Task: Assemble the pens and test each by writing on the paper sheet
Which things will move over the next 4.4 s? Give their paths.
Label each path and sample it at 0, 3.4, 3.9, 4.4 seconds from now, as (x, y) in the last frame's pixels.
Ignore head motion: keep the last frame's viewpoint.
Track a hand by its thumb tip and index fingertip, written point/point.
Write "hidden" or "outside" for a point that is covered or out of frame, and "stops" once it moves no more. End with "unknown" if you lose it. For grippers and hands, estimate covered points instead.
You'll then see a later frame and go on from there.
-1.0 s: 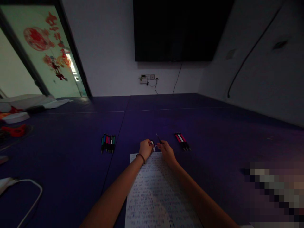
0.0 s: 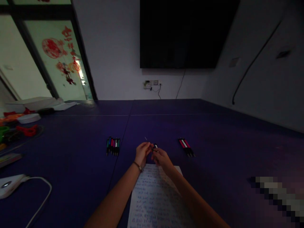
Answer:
left hand: (150, 143)/(150, 144) (154, 149)/(153, 149) stops

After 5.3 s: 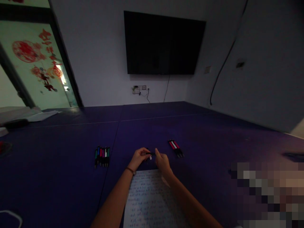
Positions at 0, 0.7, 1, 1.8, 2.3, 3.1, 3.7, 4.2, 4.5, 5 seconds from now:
black pen grip section: (152, 153) (153, 154) (151, 153) (145, 155) hidden hidden (154, 152) (154, 154) (152, 155) (151, 155)
left hand: (152, 155)/(149, 154) (151, 153)/(148, 157) (147, 149)/(145, 158) (143, 155)/(141, 159) (141, 152)/(140, 159) (133, 149)/(132, 158) (155, 180)/(149, 176) (152, 180)/(144, 173) (151, 179)/(144, 173) (149, 168)/(145, 164)

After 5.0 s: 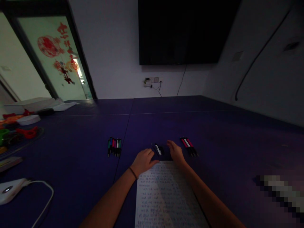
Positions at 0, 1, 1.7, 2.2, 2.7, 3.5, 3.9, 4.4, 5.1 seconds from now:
thin ink refill: (155, 149) (155, 149) (155, 149) (155, 149) (155, 149) (155, 149) (155, 149) (145, 148) (135, 150)
left hand: (159, 164)/(156, 159) (159, 163)/(160, 151) (158, 161)/(158, 151) (148, 151)/(149, 155) (157, 166)/(152, 168) (149, 152)/(148, 153) (149, 153)/(151, 151) (151, 154)/(152, 153) (143, 153)/(142, 152)
right hand: (170, 147)/(165, 142) (165, 152)/(160, 148) (166, 150)/(161, 147) (170, 147)/(166, 146) (173, 145)/(169, 146) (159, 156)/(153, 151) (161, 155)/(153, 150) (157, 155)/(152, 150) (152, 159)/(148, 156)

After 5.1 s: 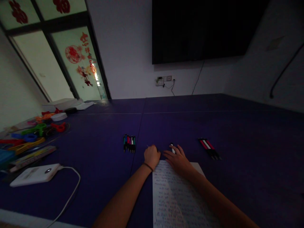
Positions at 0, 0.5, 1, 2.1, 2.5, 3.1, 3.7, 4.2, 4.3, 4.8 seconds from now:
white pen barrel: (172, 149) (172, 149) (172, 149) (172, 149) (172, 149) (172, 149) (172, 149) (168, 148) (167, 149) (159, 145)
thin ink refill: (152, 146) (157, 147) (161, 147) (166, 144) (170, 145) (172, 146) (187, 140) (180, 142) (180, 142) (177, 149)
left hand: (157, 152)/(156, 151) (153, 152)/(153, 147) (155, 153)/(156, 152) (160, 146)/(159, 146) (164, 147)/(162, 147) (165, 148)/(164, 148) (176, 161)/(179, 153) (170, 155)/(169, 152) (169, 155)/(168, 152) (159, 152)/(162, 152)
right hand: (167, 159)/(163, 155) (167, 159)/(162, 154) (166, 158)/(162, 154) (177, 148)/(175, 147) (173, 151)/(174, 150) (172, 152)/(173, 151) (180, 146)/(179, 148) (179, 148)/(177, 149) (178, 149)/(176, 150) (176, 155)/(175, 156)

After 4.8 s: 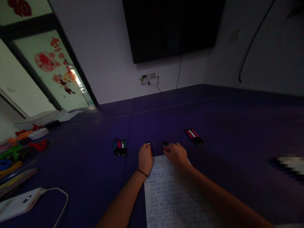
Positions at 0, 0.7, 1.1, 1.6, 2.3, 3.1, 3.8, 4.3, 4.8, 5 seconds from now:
white pen barrel: (148, 143) (150, 144) (149, 144) (153, 145) (153, 145) (148, 143) (145, 143) (149, 143) (142, 144) (141, 144)
black pen grip section: (165, 144) (165, 144) hidden hidden hidden (165, 144) (161, 147) (160, 151) (159, 155) (160, 156)
left hand: (150, 150)/(152, 149) (153, 144)/(151, 144) (152, 144)/(150, 145) (156, 147)/(153, 145) (155, 146)/(154, 145) (148, 144)/(148, 144) (145, 143)/(144, 143) (152, 144)/(151, 143) (144, 144)/(145, 143) (142, 145)/(143, 142)
right hand: (166, 150)/(165, 151) (167, 147)/(163, 146) (165, 148)/(162, 150) (162, 145)/(162, 145) (161, 147)/(160, 145) (166, 148)/(164, 149) (162, 149)/(158, 149) (165, 149)/(158, 150) (160, 149)/(160, 148) (159, 156)/(158, 156)

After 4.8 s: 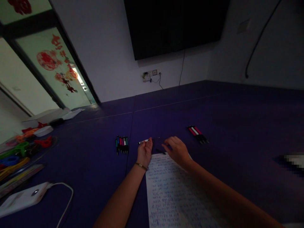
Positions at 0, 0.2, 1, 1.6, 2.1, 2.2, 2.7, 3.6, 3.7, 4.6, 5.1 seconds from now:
white pen barrel: (144, 141) (143, 142) (149, 140) (152, 141) (147, 141) (147, 141) (146, 141) (148, 139) (147, 140) (148, 141) (150, 140)
black pen grip section: (161, 152) (162, 153) (162, 142) (164, 143) (159, 139) (158, 139) (159, 139) (160, 141) stops
left hand: (146, 142)/(147, 141) (144, 142)/(145, 140) (153, 141)/(153, 142) (157, 142)/(156, 143) (150, 141)/(149, 143) (149, 141)/(149, 143) (149, 141)/(148, 143) (151, 140)/(151, 141) (150, 140)/(150, 141) (152, 141)/(152, 142) (154, 140)/(153, 141)
right hand: (162, 146)/(162, 145) (161, 153)/(160, 153) (166, 143)/(163, 143) (165, 142)/(163, 145) (168, 145)/(167, 144) (169, 144)/(166, 144) (170, 139)/(165, 139) (171, 140)/(167, 138) (170, 143)/(166, 143) (166, 142)/(164, 142) (167, 139)/(168, 147)

